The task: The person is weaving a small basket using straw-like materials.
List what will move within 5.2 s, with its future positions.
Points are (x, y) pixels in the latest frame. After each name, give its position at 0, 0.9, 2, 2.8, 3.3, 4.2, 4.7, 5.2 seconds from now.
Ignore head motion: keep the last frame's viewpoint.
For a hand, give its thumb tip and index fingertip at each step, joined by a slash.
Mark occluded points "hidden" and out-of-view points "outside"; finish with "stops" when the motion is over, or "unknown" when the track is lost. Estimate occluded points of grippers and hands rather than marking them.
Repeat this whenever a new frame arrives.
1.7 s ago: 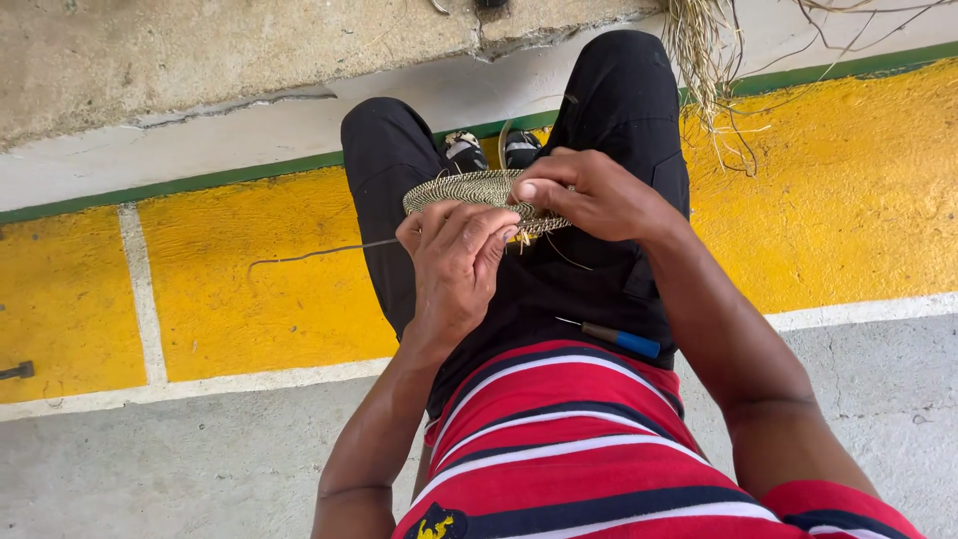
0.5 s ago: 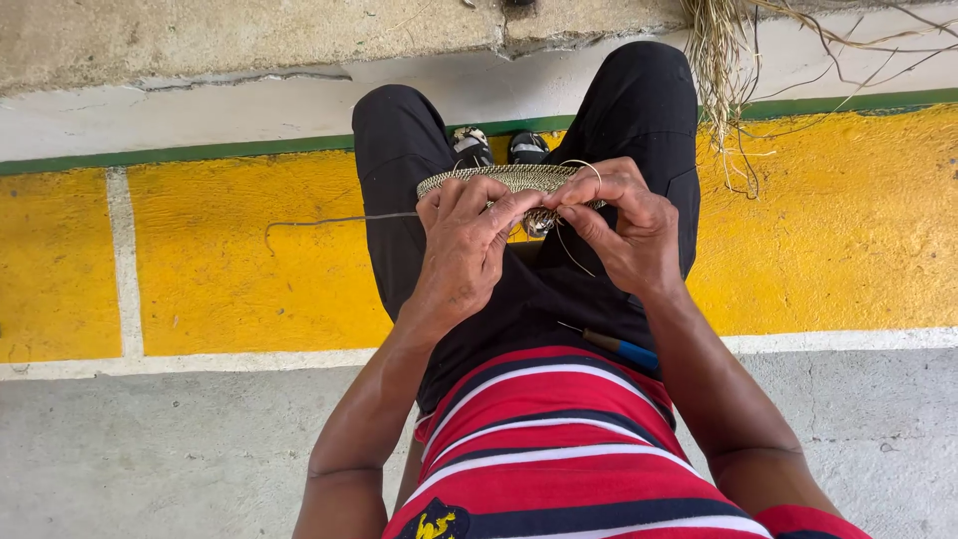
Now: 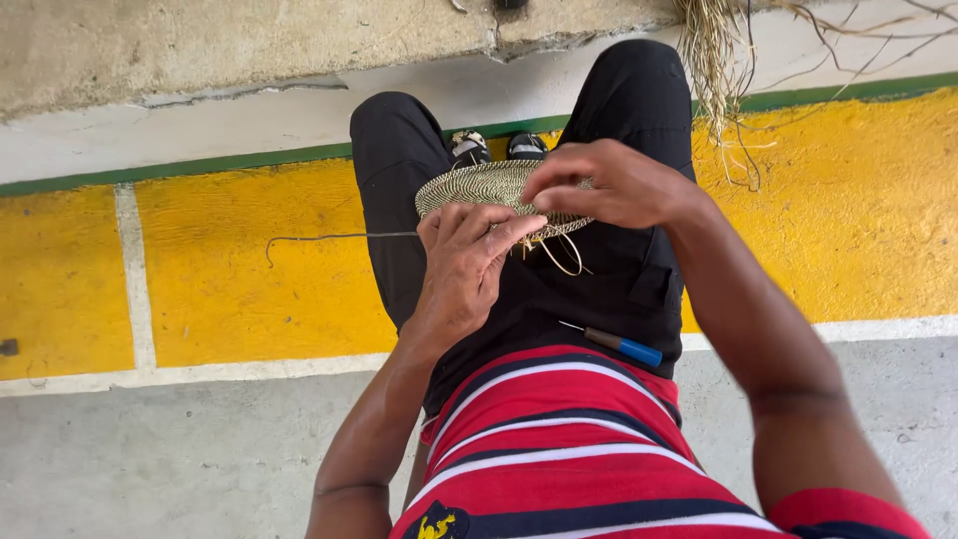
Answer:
thin pale straw weaving strand: (570, 266) (507, 176) (569, 183) (576, 204) (559, 230) (522, 210) (512, 201) (503, 190)
left hand: (509, 243)/(540, 220) (516, 235)/(536, 220) (519, 227)/(532, 209) (517, 231)/(532, 206) (519, 239)/(533, 213) (521, 258)/(531, 229) (519, 247)/(534, 229) (511, 258)/(494, 219)
right hand: (543, 203)/(528, 197) (491, 107)/(520, 123) (553, 225)/(554, 207) (547, 236)/(543, 223) (543, 248)/(543, 241) (521, 192)/(515, 189) (496, 161)/(538, 166) (510, 131)/(532, 146)

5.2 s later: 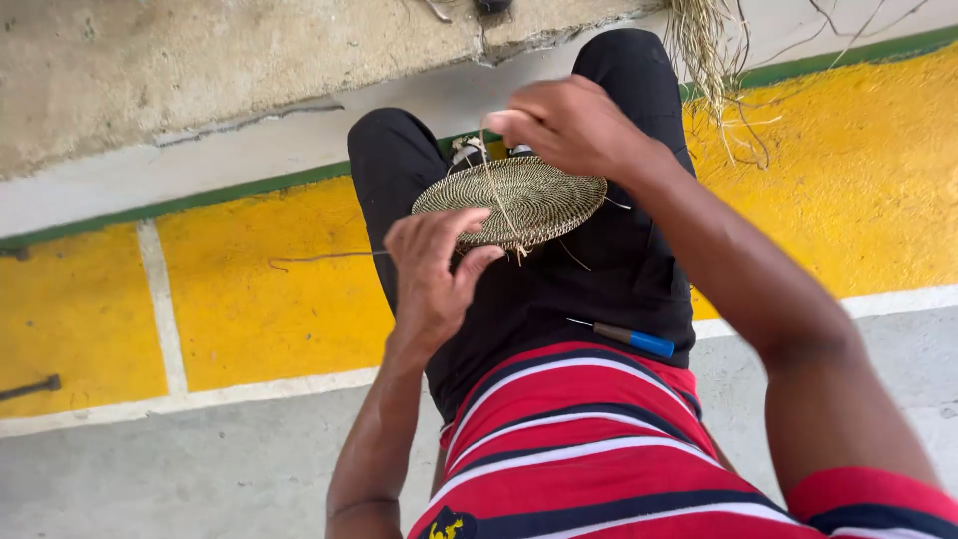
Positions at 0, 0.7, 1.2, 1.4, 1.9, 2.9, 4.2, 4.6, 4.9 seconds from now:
small oval woven straw basket: (509, 202) (499, 200) stops
thin pale straw weaving strand: (493, 183) (509, 164) (504, 167) (500, 162) (501, 159) (524, 202) (574, 188) (572, 189) (575, 203)
left hand: (503, 251)/(483, 213) (465, 242)/(462, 223) (453, 229)/(450, 217) (443, 236)/(438, 222) (502, 242)/(492, 209) (514, 236)/(517, 211) (512, 237)/(529, 211) stops
right hand: (495, 123)/(519, 136) (562, 231)/(544, 219) (559, 222)/(529, 209) (562, 230)/(514, 219) (563, 218)/(528, 180) (515, 180)/(509, 191) (560, 217)/(565, 203) (558, 220)/(564, 206) (542, 233)/(545, 223)

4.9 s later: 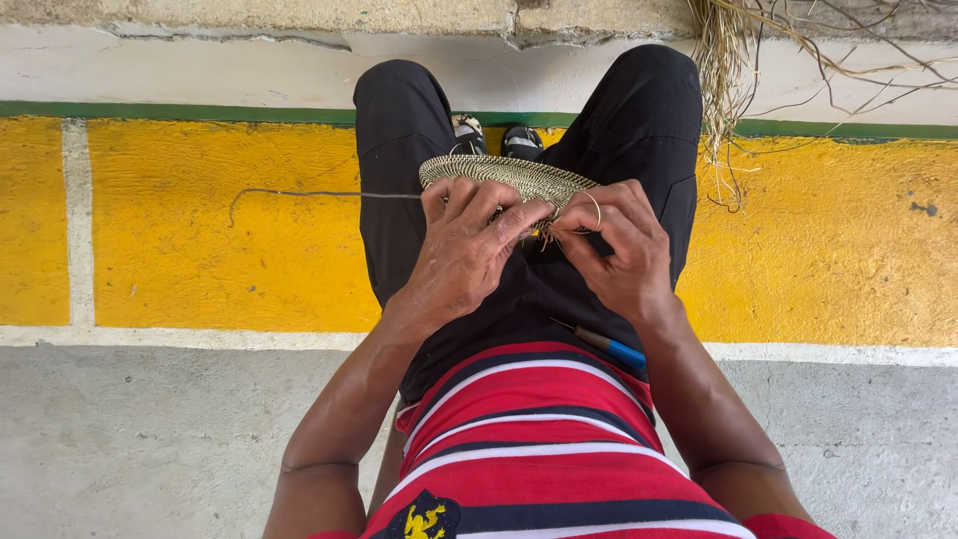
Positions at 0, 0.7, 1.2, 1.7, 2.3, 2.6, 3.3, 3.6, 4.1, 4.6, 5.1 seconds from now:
thin pale straw weaving strand: (597, 208) (573, 229) (570, 260) (530, 201) (529, 196) (556, 236) (576, 203) (575, 202) (568, 212) (562, 216) (539, 253)
left hand: (521, 236)/(549, 209) (526, 245)/(525, 223) (523, 256)/(524, 232) (523, 244)/(533, 223) (525, 235)/(532, 213) (529, 231)/(540, 203) (529, 233)/(542, 205) (527, 233)/(542, 202) (525, 230)/(541, 205) (522, 230)/(540, 207) (526, 251)/(540, 221)
right hand: (556, 232)/(564, 221) (562, 222)/(550, 207) (539, 236)/(528, 234) (532, 188)/(518, 190) (519, 122)/(536, 134) (568, 274)/(563, 261) (563, 229)/(569, 211) (557, 225)/(569, 210) (553, 226)/(561, 213) (545, 233)/(549, 221) (540, 228)/(528, 226)

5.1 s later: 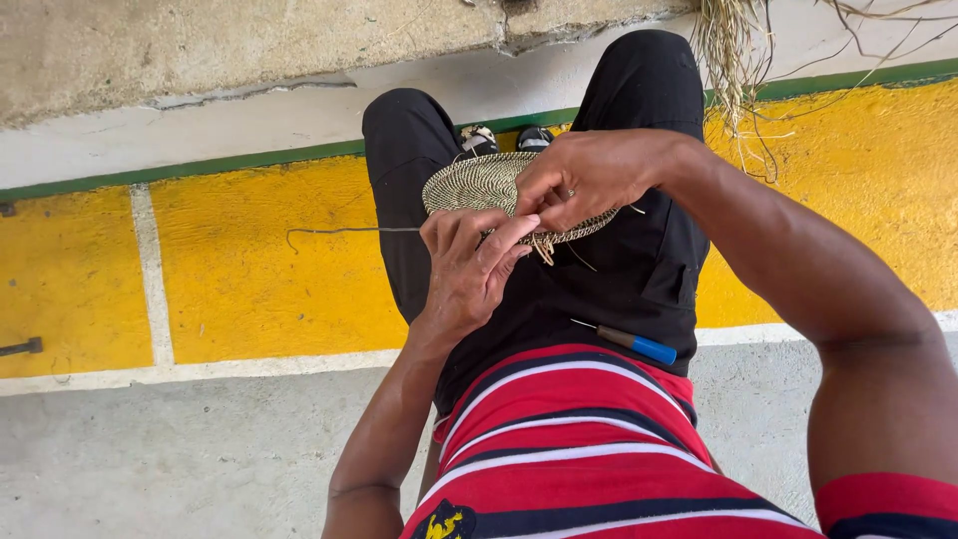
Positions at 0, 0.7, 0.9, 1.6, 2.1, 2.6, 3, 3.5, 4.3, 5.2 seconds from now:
thin pale straw weaving strand: (543, 250) (490, 156) (504, 187) (533, 224) (554, 187) (554, 192) (551, 201) (545, 203) (541, 243) (519, 193)
left hand: (528, 251)/(534, 220) (521, 231)/(531, 205) (520, 229)/(531, 210) (520, 233)/(525, 201) (520, 231)/(524, 197) (519, 230)/(527, 195) (522, 226)/(528, 195) (517, 228)/(515, 205) (519, 247)/(511, 229) (523, 231)/(524, 211)
right hand: (540, 226)/(530, 226) (485, 150)/(517, 154) (487, 125)/(508, 133) (544, 244)/(541, 232) (546, 217)/(548, 198) (540, 217)/(549, 200) (538, 221)/(538, 208) (538, 224)/(542, 208) (533, 224)/(529, 227) (505, 140)/(522, 140)

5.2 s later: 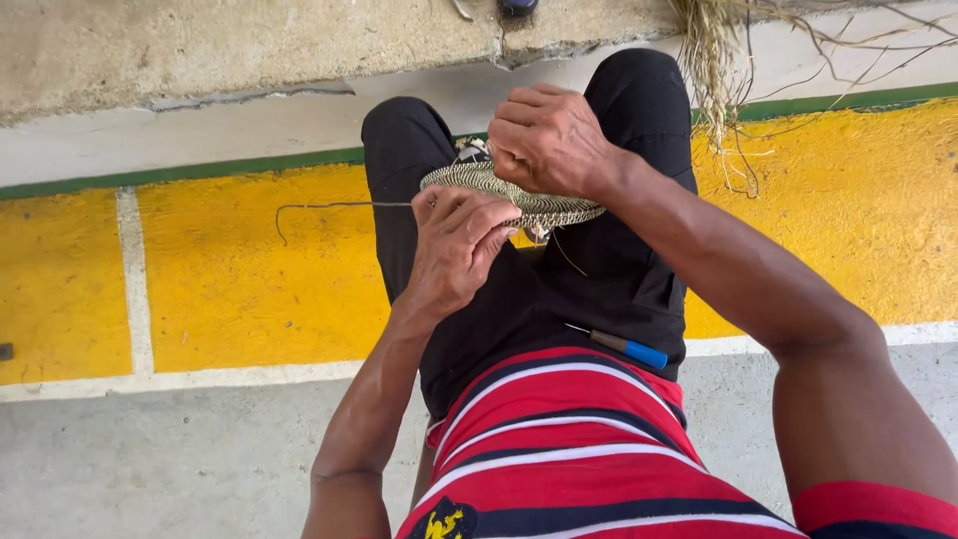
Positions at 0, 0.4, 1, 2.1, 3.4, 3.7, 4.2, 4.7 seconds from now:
small oval woven straw basket: (512, 195) (507, 192) (502, 192) (511, 200) (506, 200) (510, 215) stops
thin pale straw weaving strand: (512, 196) (539, 217) (537, 189) (529, 233) (505, 167) (530, 195) (532, 195) (534, 211)
left hand: (515, 231)/(517, 211) (516, 228)/(517, 199) (514, 225)/(518, 193) (510, 233)/(519, 210) (509, 231)/(501, 191) (509, 260)/(496, 225) (522, 250)/(521, 234) (521, 225)/(527, 211)
right hand: (499, 145)/(516, 146) (552, 241)/(547, 226) (532, 217)/(536, 200) (521, 195)/(510, 185) (531, 218)/(525, 190) (557, 252)/(546, 233) (565, 250)/(556, 235) (535, 190)/(529, 200)

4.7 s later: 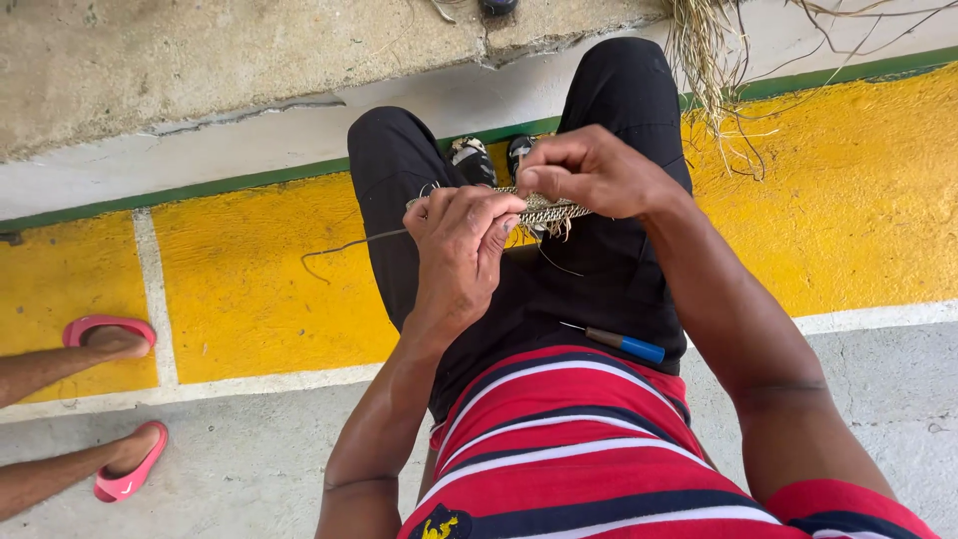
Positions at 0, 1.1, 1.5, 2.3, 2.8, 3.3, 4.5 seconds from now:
thin pale straw weaving strand: (531, 202) (543, 223) (530, 238) (527, 215) (539, 221) (522, 217) (536, 236)
left hand: (516, 219)/(522, 204) (507, 240)/(539, 213) (499, 240)/(533, 215) (513, 225)/(517, 213) (509, 223)/(517, 215) (501, 224)/(523, 204) (513, 238)/(536, 224)
right hand: (531, 181)/(526, 191) (557, 228)/(557, 215) (542, 248)/(540, 222) (518, 196)/(519, 205) (540, 202)/(526, 206) (535, 223)/(531, 203) (529, 224)/(513, 220)

